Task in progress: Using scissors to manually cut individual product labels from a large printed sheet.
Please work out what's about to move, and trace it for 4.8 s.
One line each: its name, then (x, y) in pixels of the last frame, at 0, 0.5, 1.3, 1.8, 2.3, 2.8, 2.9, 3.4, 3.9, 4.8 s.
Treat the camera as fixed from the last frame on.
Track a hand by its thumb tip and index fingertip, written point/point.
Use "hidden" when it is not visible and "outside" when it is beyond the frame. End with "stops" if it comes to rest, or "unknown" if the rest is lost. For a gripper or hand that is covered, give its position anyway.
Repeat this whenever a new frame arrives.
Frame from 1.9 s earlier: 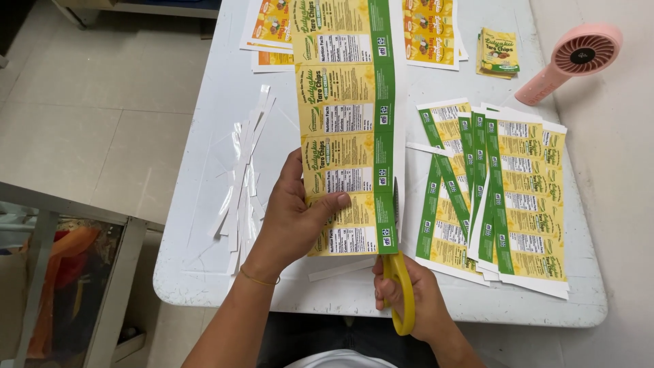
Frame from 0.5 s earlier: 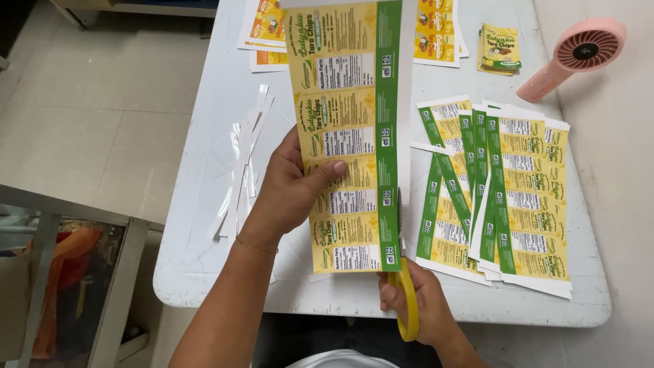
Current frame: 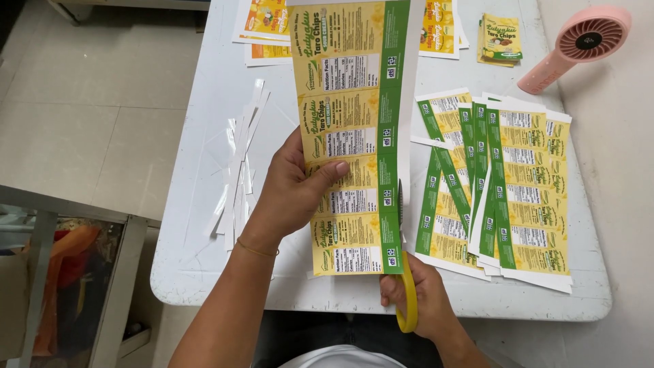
yellow and green label sheet: (354, 138) (354, 138) (348, 144) (354, 154) (355, 154) (363, 177) (361, 179) (361, 178) (357, 189) (363, 202)
left hand: (347, 166)/(342, 132) (347, 166)/(341, 131) (342, 170)/(335, 140) (346, 179)/(342, 148) (348, 179)/(342, 148) (356, 199)/(349, 168) (354, 200)/(349, 170) (355, 199)/(350, 170) (352, 163)/(350, 142) (361, 181)/(358, 160)
right hand: (384, 280)/(374, 259) (382, 280)/(378, 276) (371, 286)/(366, 254) (374, 284)/(370, 257) (376, 285)/(372, 256) (384, 270)/(375, 246) (384, 270)/(374, 246) (383, 275)/(376, 247) (381, 282)/(376, 252) (386, 277)/(376, 256)

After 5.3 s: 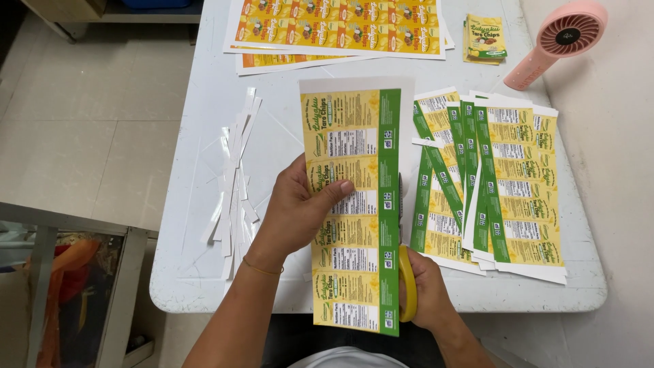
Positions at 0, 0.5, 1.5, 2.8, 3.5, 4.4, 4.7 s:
yellow-handled scissors: (406, 261) (407, 257) (410, 257) (411, 249) (414, 245) (412, 236) (396, 204)
yellow and green label sheet: (355, 204) (358, 219) (361, 233) (364, 250) (366, 263) (361, 268) (335, 249)
left hand: (352, 184)/(348, 163) (356, 198)/(352, 178) (358, 210)/(356, 192) (361, 224)/(359, 202) (364, 236)/(363, 217) (360, 242)/(357, 222) (337, 224)/(333, 207)
right hand: (386, 276)/(375, 259) (384, 272)/(376, 254) (386, 267)/(376, 251) (385, 261)/(379, 241) (391, 252)/(384, 244) (385, 246)/(380, 233) (379, 214)/(377, 222)

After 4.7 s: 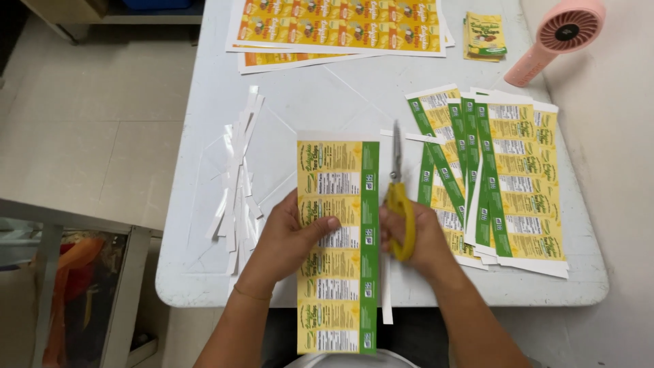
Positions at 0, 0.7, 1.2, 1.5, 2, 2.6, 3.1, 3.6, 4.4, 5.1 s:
yellow-handled scissors: (399, 199) (436, 214) (447, 178) (444, 174) (414, 234) (405, 230) stops
yellow and green label sheet: (338, 242) (293, 209) (346, 214) (351, 176) (247, 134) (256, 153) (258, 157) stops
left hand: (340, 217)/(336, 201) (289, 184)/(276, 165) (269, 192)/(306, 185) (366, 264)/(351, 206) (253, 160)/(240, 147) (261, 176)/(234, 155) (262, 179)/(240, 159) (261, 181)/(237, 160) (264, 183)/(232, 160) (265, 181)/(238, 159)
right hand: (381, 209)/(380, 217) (400, 246)/(416, 233) (395, 196)/(414, 185) (396, 178)/(413, 170) (431, 263)/(386, 245) (414, 259)/(383, 241) (413, 262)/(379, 240) (411, 262)/(379, 240) (400, 251)/(380, 243) (389, 251)/(384, 245)

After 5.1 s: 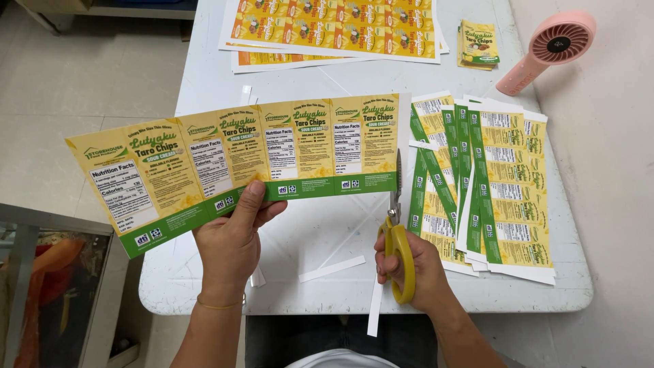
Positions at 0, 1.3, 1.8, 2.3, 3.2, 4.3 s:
yellow and green label sheet: (253, 160) (262, 177) (270, 189) (267, 189) (269, 199) (271, 203)
left hand: (258, 186)/(230, 162) (265, 202)/(246, 180) (270, 210)/(251, 190) (269, 210)/(250, 189) (269, 222)/(247, 197) (271, 228)/(243, 196)

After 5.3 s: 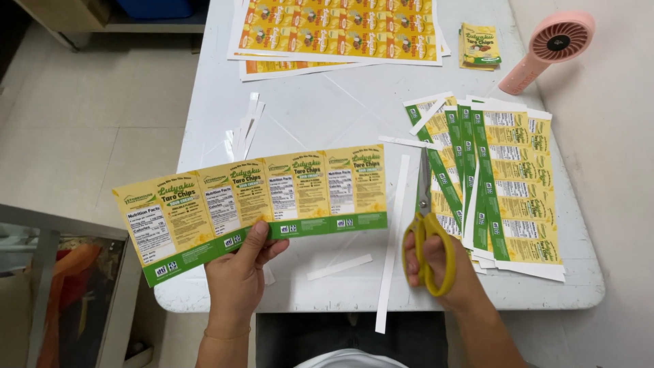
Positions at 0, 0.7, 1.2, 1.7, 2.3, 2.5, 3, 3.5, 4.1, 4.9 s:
yellow-handled scissors: (426, 229) (405, 241) (380, 255) (347, 226) (350, 224) (348, 226) (348, 227) (350, 228) (352, 228) (358, 231)
yellow and green label sheet: (261, 205) (180, 228) (228, 167) (263, 152) (270, 164) (271, 167) (270, 168) (271, 168) (272, 166) (287, 181)
left hand: (262, 226)/(233, 199) (197, 248)/(162, 224) (237, 192)/(210, 172) (265, 173)/(259, 163) (272, 189)/(263, 173) (273, 191)/(268, 177) (272, 193)/(271, 181) (272, 194)/(267, 179) (273, 192)/(269, 179) (284, 205)/(286, 193)
right hand: (429, 238)/(405, 247) (393, 267)/(414, 246) (391, 276)/(364, 273) (353, 241)/(334, 244) (357, 241)/(336, 243) (355, 245)/(334, 244) (351, 246)/(334, 245) (348, 247)/(338, 249) (346, 251)/(342, 250) (356, 247)/(344, 248)

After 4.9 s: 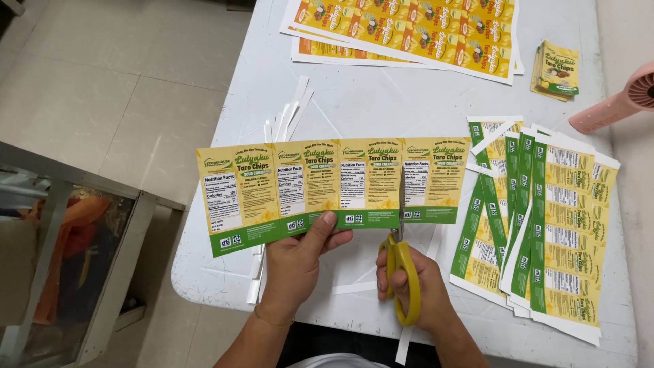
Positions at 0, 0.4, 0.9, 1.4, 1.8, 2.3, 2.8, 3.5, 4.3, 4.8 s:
yellow-handled scissors: (400, 256) (399, 254) (399, 255) (400, 257) (399, 256) (399, 252) (397, 247) (436, 220) (406, 282) (408, 270)
yellow and green label sheet: (335, 189) (335, 189) (336, 194) (332, 200) (330, 202) (324, 208) (307, 211) (332, 213) (362, 151) (370, 170)
single taro chips label: hidden hidden hidden hidden hidden hidden (423, 199) (447, 137) stops
left hand: (330, 216)/(330, 201) (331, 217)/(331, 203) (331, 220)/(330, 204) (333, 227)/(329, 207) (332, 228)/(328, 211) (331, 235)/(324, 214) (330, 234)/(323, 214) (326, 250)/(332, 242) (360, 195)/(372, 182) (367, 212)/(384, 202)
right hand: (399, 276)/(377, 267) (393, 276)/(378, 266) (396, 277)/(378, 267) (396, 274)/(377, 265) (395, 274)/(377, 266) (397, 269)/(375, 265) (387, 262)/(376, 263) (391, 245)/(396, 234) (424, 326)/(375, 281) (427, 312)/(376, 275)

